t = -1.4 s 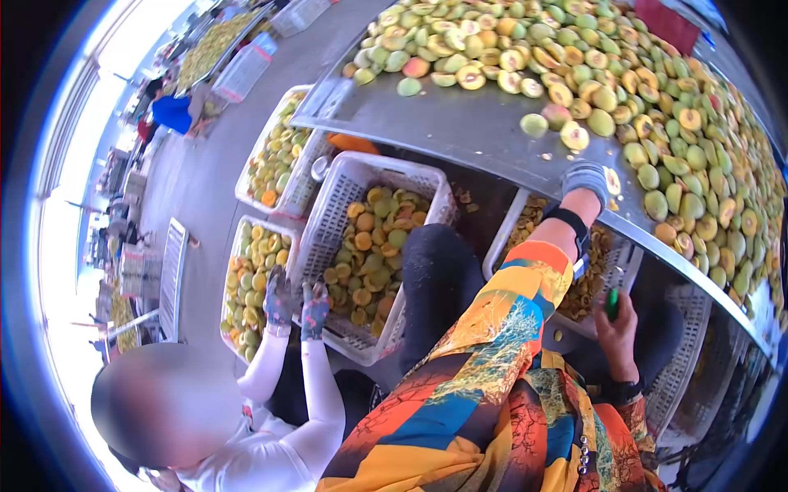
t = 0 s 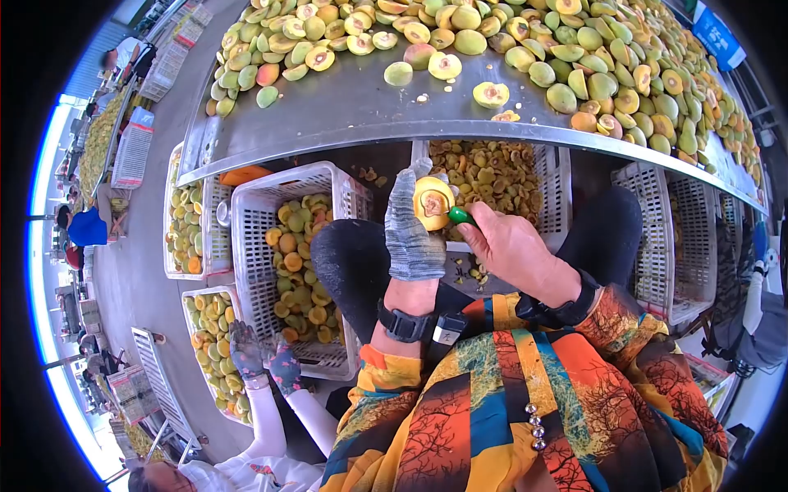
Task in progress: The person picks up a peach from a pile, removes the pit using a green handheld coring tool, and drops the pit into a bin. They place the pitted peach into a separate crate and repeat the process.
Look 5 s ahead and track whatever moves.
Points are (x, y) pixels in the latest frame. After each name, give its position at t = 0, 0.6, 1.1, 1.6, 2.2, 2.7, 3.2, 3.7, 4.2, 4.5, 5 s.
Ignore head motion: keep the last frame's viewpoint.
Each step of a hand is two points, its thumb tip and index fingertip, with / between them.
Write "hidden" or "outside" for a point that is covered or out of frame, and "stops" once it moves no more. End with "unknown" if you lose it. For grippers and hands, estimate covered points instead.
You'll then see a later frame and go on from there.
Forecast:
green-handled coring tool: (457, 215) (448, 243) (498, 202) (434, 225) (502, 71) (479, 113) (474, 196) (432, 212) (412, 212) (410, 214) (415, 225)
orange-fleshed peach half: (432, 202) (435, 214) (421, 200) (412, 204) (271, 274) hidden hidden hidden hidden hidden hidden
pale yellow-green peach half: (491, 95) (491, 95) (491, 95) (491, 95) (490, 92) (460, 115) (455, 218) (392, 203) (387, 200) (399, 196) (397, 208)
left hand: (399, 177)/(424, 168) (416, 170)/(441, 188) (377, 179)/(419, 177) (371, 179)/(409, 179) (240, 251)/(234, 249) (394, 135)/(443, 124) (417, 155)/(462, 169) (342, 187)/(384, 176) (337, 188)/(382, 170) (358, 184)/(390, 168) (357, 175)/(396, 179)
right hand: (463, 231)/(478, 225) (449, 244)/(460, 267) (489, 213)/(509, 210) (437, 241)/(456, 232) (492, 90)/(517, 80) (459, 138)/(470, 99) (455, 215)/(463, 199) (435, 226)/(444, 224) (415, 218)/(430, 227) (413, 217)/(424, 233) (415, 230)/(426, 244)

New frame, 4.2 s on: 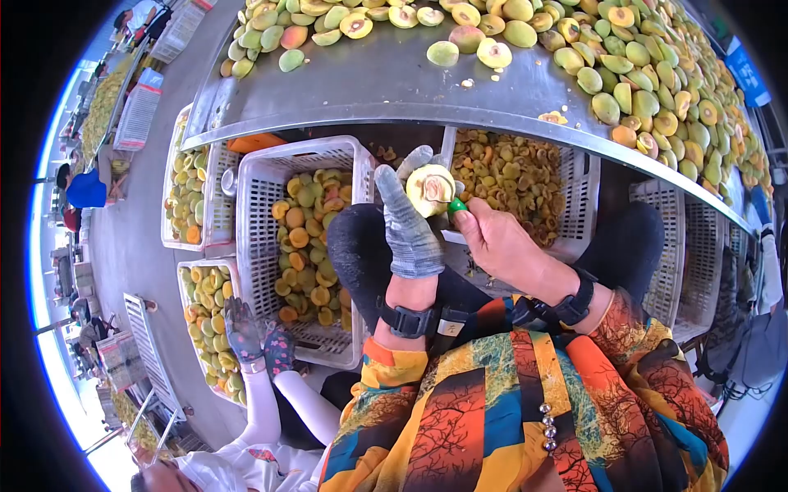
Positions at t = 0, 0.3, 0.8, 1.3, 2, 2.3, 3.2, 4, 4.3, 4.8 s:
green-handled coring tool: (456, 207) (454, 209) (458, 221) (467, 212) (481, 209) (480, 224) (481, 249) (510, 191) (497, 201) (552, 170)
pale yellow-green peach half: (430, 189) (442, 186) (441, 200) (459, 189) (473, 186) (471, 204) (465, 225) (455, 195) (465, 205) (352, 225)
left hand: (379, 170)/(427, 156) (403, 169)/(435, 154) (404, 158)/(444, 169) (423, 158)/(458, 158) (442, 149)/(474, 156) (460, 151)/(480, 172) (480, 193)/(488, 200) (408, 162)/(451, 161) (437, 162)/(470, 171) (335, 195)/(334, 181)
right hand: (460, 214)/(471, 225) (459, 213)/(464, 230) (460, 228)/(466, 242) (468, 222)/(472, 233) (482, 220)/(486, 228) (483, 233)/(485, 241) (480, 243)/(482, 278) (512, 198)/(513, 203) (502, 207)/(507, 221) (538, 181)/(560, 179)

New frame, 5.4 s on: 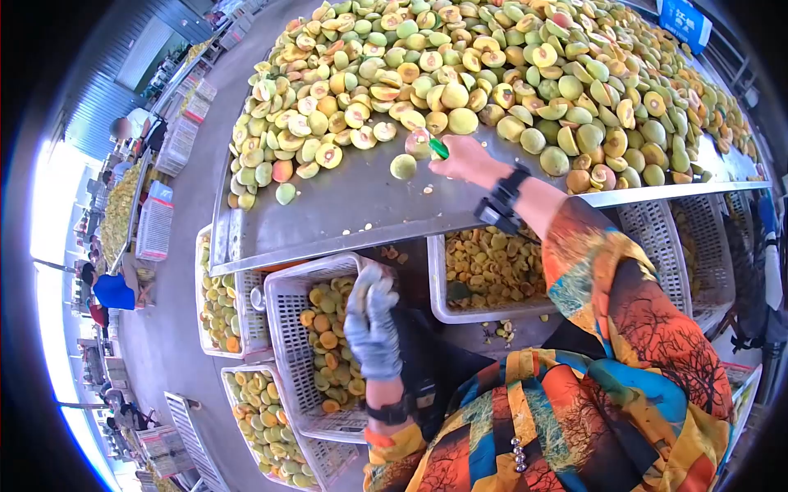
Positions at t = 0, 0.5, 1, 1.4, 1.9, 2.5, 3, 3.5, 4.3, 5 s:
green-handled coring tool: (437, 148) (518, 269) (520, 273) (492, 288) (483, 306) (485, 320) (504, 276) (495, 284) (517, 274) (511, 256)
pale yellow peach half: (422, 149) (492, 264) (466, 276) (470, 277) (474, 291) (468, 289) (456, 285) (477, 288) hidden hidden
green peach half: (403, 166) (403, 166) (403, 166) (403, 166) (403, 166) (403, 166) (403, 166) (403, 166) (403, 166) (453, 240)
left hand: (376, 292)/(371, 273) (475, 257)/(485, 245) (442, 261)/(472, 266) (446, 260)/(462, 249) (460, 266)/(466, 259) (453, 268)/(470, 270) (428, 263)/(451, 263) (456, 264)/(474, 268) (287, 271)/(267, 265) (426, 209)/(459, 214)
right hand: (433, 168)/(446, 159) (512, 259)/(512, 272) (522, 275)/(535, 277) (496, 299)/(506, 297) (485, 314)/(496, 311) (483, 305)/(481, 334) (501, 283)/(511, 290) (496, 295)/(507, 291) (519, 286)/(525, 270) (516, 264)/(521, 266)

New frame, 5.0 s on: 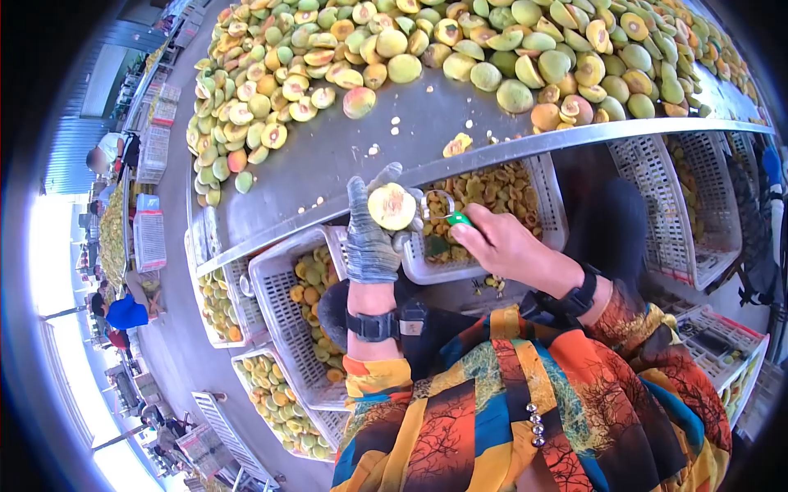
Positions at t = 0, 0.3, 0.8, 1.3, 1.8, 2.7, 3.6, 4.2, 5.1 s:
green-handled coring tool: (457, 219) (446, 235) (454, 245) (447, 258) (476, 236) (475, 236) (501, 158) (487, 189) (468, 251)
green peach half: (392, 207) (421, 228) (438, 232) (437, 247) (429, 240) (320, 273) hidden hidden hidden
orange peach half: (545, 117) (545, 117) (545, 117) (545, 117) (545, 117) (545, 117) (488, 194) (455, 234) (451, 238)
left hand: (351, 182)/(395, 177) (375, 200)/(428, 193) (408, 206)/(428, 201) (426, 207)/(445, 225) (397, 213)/(425, 213) (312, 254)/(316, 248) (434, 162)/(483, 166) (425, 215)/(457, 211) (422, 223)/(434, 209)
right hand: (461, 229)/(472, 227) (448, 247)/(467, 243) (453, 256)/(470, 255) (448, 261)/(464, 284) (465, 244)/(483, 237) (470, 253)/(481, 247) (488, 176)/(486, 189) (470, 214)/(482, 186) (469, 259)/(480, 262)

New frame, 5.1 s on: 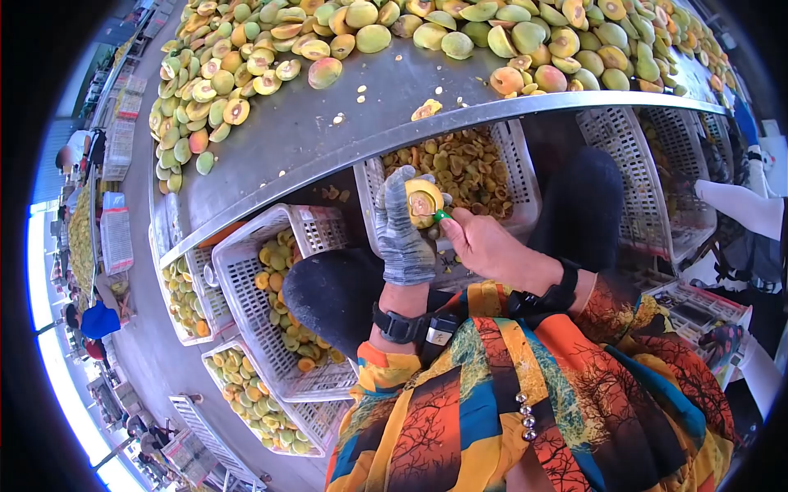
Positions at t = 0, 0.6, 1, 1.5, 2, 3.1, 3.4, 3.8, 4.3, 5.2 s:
green-handled coring tool: (441, 216) (429, 234) (437, 213) (430, 228) (425, 226) (429, 249) (457, 201) (430, 206) (468, 125) (445, 164)
orange peach half: (422, 202) (418, 217) (418, 205) (423, 210) (421, 204) (408, 214) (395, 212) (407, 216) (273, 295) hidden
green peach half: (457, 46) (457, 46) (457, 46) (457, 46) (457, 46) (457, 46) (457, 46) (457, 46) (457, 46) (442, 188)
peach pit: hidden hidden hidden hidden hidden (395, 215) (422, 191) hidden hidden hidden
left hand: (391, 186)/(404, 172) (405, 193)/(413, 187) (391, 182)/(402, 170) (406, 182)/(414, 176) (400, 180)/(408, 173) (382, 192)/(401, 195) (357, 192)/(393, 188) (373, 191)/(402, 188) (275, 287)/(254, 277) (414, 147)/(448, 160)
right hand: (443, 224)/(453, 229) (433, 239)/(441, 262) (439, 219)/(446, 223) (429, 233)/(436, 249) (427, 225)/(434, 258) (431, 218)/(429, 256) (449, 205)/(470, 199) (431, 210)/(443, 220) (460, 141)/(481, 125) (438, 192)/(439, 159)

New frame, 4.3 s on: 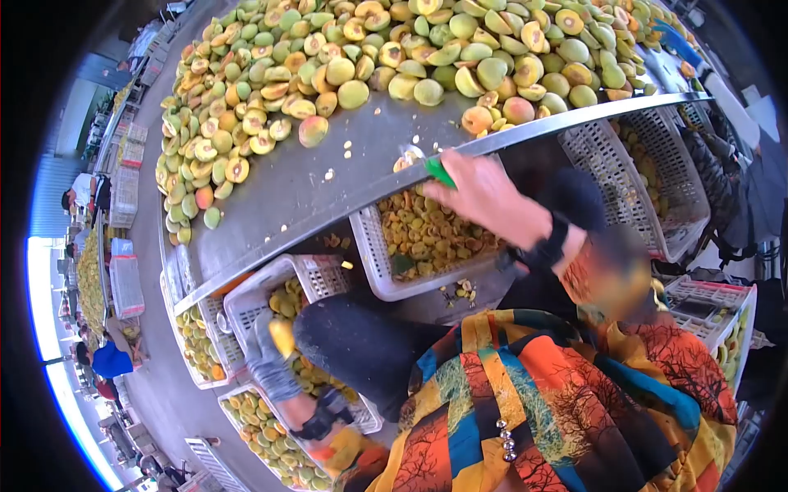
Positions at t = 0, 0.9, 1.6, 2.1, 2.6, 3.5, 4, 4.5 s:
green-handled coring tool: (438, 172) (421, 211) (433, 261) (428, 271) (417, 289) (424, 254) (464, 108) (461, 101)
green peach half: (428, 92) (428, 229) (410, 258) (411, 257) (406, 266) (404, 260) hidden hidden
orange-pink peach half: (477, 119) (477, 119) (477, 119) (477, 119) (477, 119) (477, 119) (465, 120) (452, 121)
left hand: (284, 330)/(264, 321) (393, 198)/(426, 205) (380, 243)/(402, 232) (376, 239)/(403, 236) (375, 237)/(403, 247) (373, 240)/(400, 236) (246, 356)/(230, 358) (415, 238)/(395, 213)
right hand: (433, 188)/(450, 170) (416, 237)/(416, 207) (437, 272)/(452, 272) (430, 277)/(444, 279) (418, 288)/(434, 316) (425, 262)/(437, 257) (468, 129)/(481, 120) (447, 127)/(458, 107)

